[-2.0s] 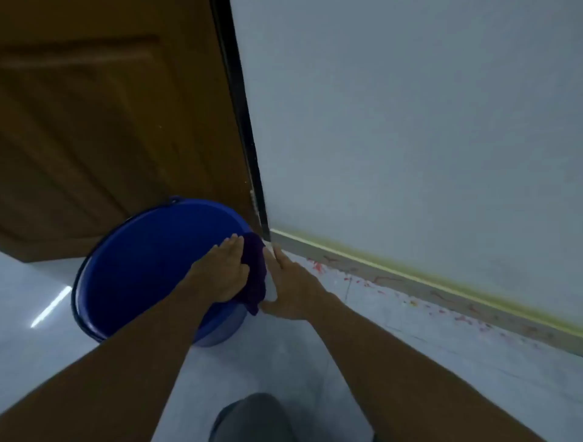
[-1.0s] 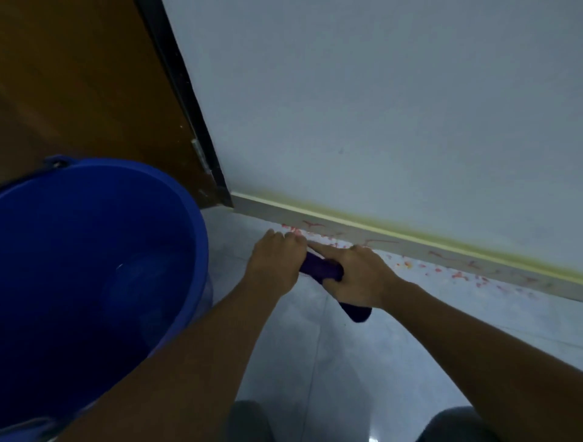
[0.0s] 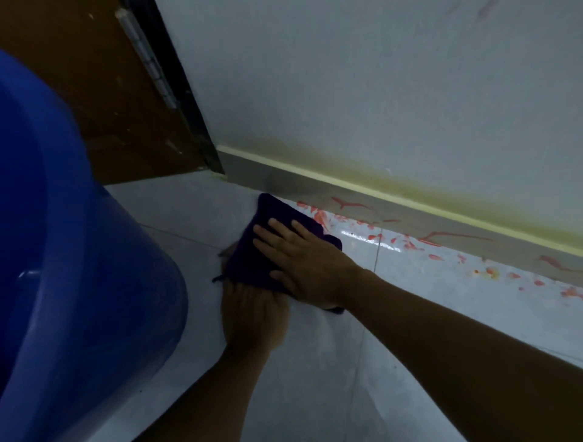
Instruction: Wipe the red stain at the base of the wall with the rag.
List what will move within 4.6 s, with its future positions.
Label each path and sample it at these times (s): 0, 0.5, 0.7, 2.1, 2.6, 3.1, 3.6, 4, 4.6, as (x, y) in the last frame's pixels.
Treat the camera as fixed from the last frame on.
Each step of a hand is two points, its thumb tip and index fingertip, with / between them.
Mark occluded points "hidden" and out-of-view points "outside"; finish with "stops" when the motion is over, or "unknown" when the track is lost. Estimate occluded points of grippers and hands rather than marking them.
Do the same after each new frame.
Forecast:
purple rag: (278, 251) (371, 268) (415, 287) (421, 282) (361, 286) (424, 294) (400, 276) (452, 299) (400, 289)
left hand: (278, 283)/(260, 259) (278, 271)/(257, 241) (279, 272)/(257, 243) (277, 273)/(256, 241) (279, 274)/(257, 240) (279, 274)/(257, 241) (280, 274)/(259, 239) (280, 273)/(258, 240) (319, 282)/(308, 249)
right hand: (272, 270)/(257, 237) (357, 264)/(353, 237) (396, 279)/(401, 256) (409, 274)/(404, 250) (341, 279)/(342, 257) (396, 279)/(405, 253) (387, 267)/(381, 246) (433, 282)/(445, 260) (386, 282)/(385, 254)

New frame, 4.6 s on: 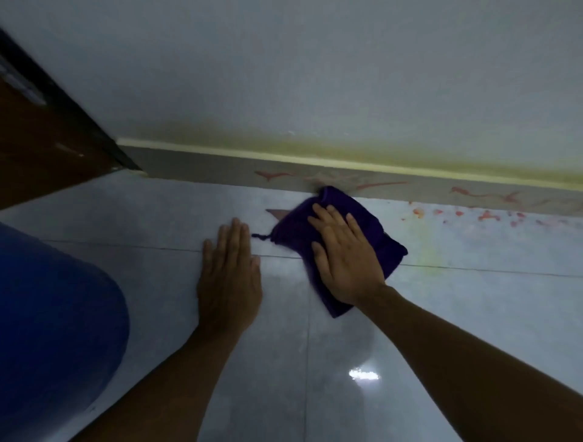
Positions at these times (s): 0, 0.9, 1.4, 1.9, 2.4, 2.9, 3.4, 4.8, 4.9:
purple rag: (335, 246) (345, 269) (430, 247) (342, 267) (338, 242) (348, 246) (428, 249) (391, 272) (434, 281)
left hand: (257, 258)/(243, 228) (276, 256)/(266, 225) (272, 256)/(259, 227) (246, 264)/(230, 231) (245, 262)/(229, 229) (247, 261)/(231, 229) (256, 263)/(239, 230) (303, 259)/(285, 226) (302, 260)/(286, 225)
right hand: (320, 242)/(317, 217) (312, 269)/(316, 237) (404, 237)/(411, 216) (305, 269)/(315, 233) (307, 238)/(311, 204) (312, 242)/(329, 209) (404, 240)/(411, 214) (363, 275)/(368, 240) (406, 278)/(411, 244)

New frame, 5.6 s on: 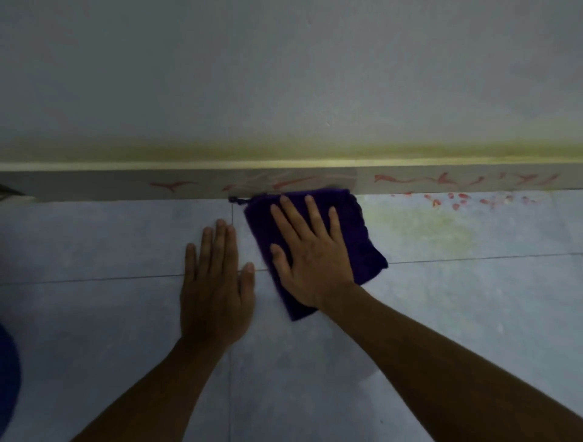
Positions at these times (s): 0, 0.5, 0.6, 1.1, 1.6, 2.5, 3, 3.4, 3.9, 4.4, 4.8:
purple rag: (315, 246) (431, 249) (401, 260) (295, 241) (434, 244) (335, 250) (251, 244) (351, 248) (304, 248) (381, 264) (477, 253)
left hand: (246, 265)/(226, 228) (247, 265)/(227, 229) (248, 265)/(228, 229) (245, 266)/(226, 231) (246, 266)/(226, 230) (188, 273)/(167, 238) (181, 273)/(163, 238) (182, 273)/(164, 238) (181, 273)/(165, 237) (268, 262)/(261, 221) (300, 262)/(283, 224)
right hand: (277, 245)/(281, 207) (399, 231)/(414, 206) (366, 249)/(381, 218) (251, 235)/(252, 207) (409, 223)/(417, 209) (296, 251)/(287, 220) (200, 240)/(192, 204) (312, 241)/(312, 208) (271, 245)/(263, 209) (334, 253)/(336, 215) (441, 226)/(455, 200)

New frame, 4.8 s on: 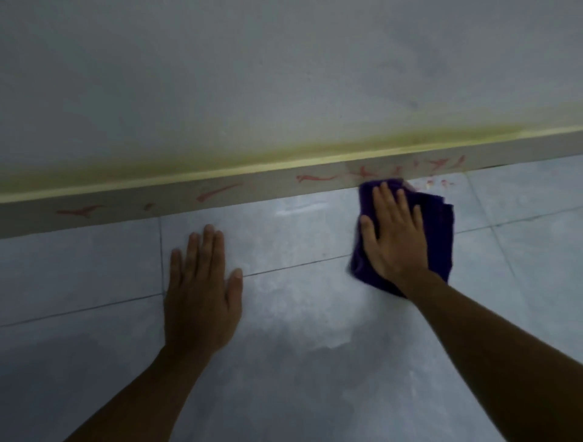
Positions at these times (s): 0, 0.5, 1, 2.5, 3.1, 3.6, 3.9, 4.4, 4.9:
purple rag: (404, 239) (345, 269) (361, 242) (204, 226) (294, 213) (121, 217) (132, 231) (151, 237) (298, 230)
left hand: (235, 272)/(215, 235) (237, 270)/(214, 233) (234, 270)/(214, 233) (111, 318)/(82, 277) (86, 333)/(55, 292) (90, 331)/(56, 291) (82, 331)/(56, 291) (87, 329)/(56, 291) (82, 331)/(54, 291)
right hand: (368, 217)/(380, 191) (299, 265)/(300, 231) (325, 225)/(336, 195) (181, 231)/(173, 217) (280, 217)/(298, 195) (104, 236)/(96, 211) (112, 242)/(95, 228) (130, 251)/(142, 241) (262, 244)/(275, 215)

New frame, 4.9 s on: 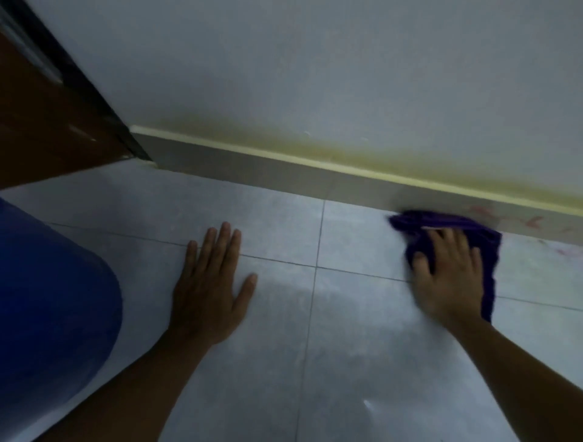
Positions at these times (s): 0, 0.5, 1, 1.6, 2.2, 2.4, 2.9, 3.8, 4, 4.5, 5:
purple rag: (453, 255) (371, 256) (505, 274) (556, 288) (519, 273) (524, 269) outside (545, 302) outside (575, 312) outside
left hand: (252, 275)/(234, 234) (320, 254)/(314, 215) (344, 259)/(336, 221) (360, 263)/(357, 225) (467, 271)/(463, 234) (473, 272)/(468, 236) (469, 272)/(465, 239) (473, 274)/(468, 238) (476, 273)/(467, 238) (472, 273)/(466, 238) (468, 275)/(464, 238)
right hand: (414, 256)/(423, 233) (337, 272)/(337, 236) (473, 264)/(484, 245) (526, 291)/(531, 260) (487, 271)/(490, 243) (496, 269)/(495, 242) outside (514, 305)/(520, 272) (579, 345)/outside (548, 309)/(548, 279) outside

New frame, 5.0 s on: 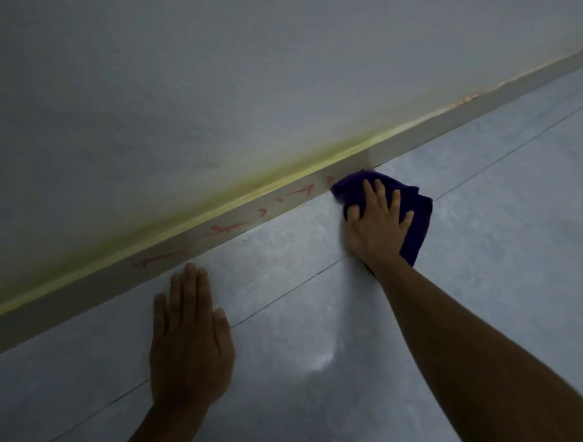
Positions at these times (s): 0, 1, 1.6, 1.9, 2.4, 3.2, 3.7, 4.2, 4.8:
purple rag: (386, 214) (348, 233) (276, 303) (261, 266) (295, 260) (375, 221) (338, 250) (301, 299) (354, 242)
left hand: (215, 313)/(196, 274) (216, 311)/(196, 274) (178, 344)/(162, 301) (177, 344)/(161, 301) (178, 344)/(161, 301) (243, 309)/(228, 273) stops
right hand: (356, 207)/(370, 184) (321, 227)/(326, 202) (242, 329)/(235, 287) (232, 281)/(226, 255) (256, 269)/(256, 241) (341, 215)/(348, 189) (312, 253)/(313, 223) (267, 316)/(269, 278) (327, 243)/(329, 214)

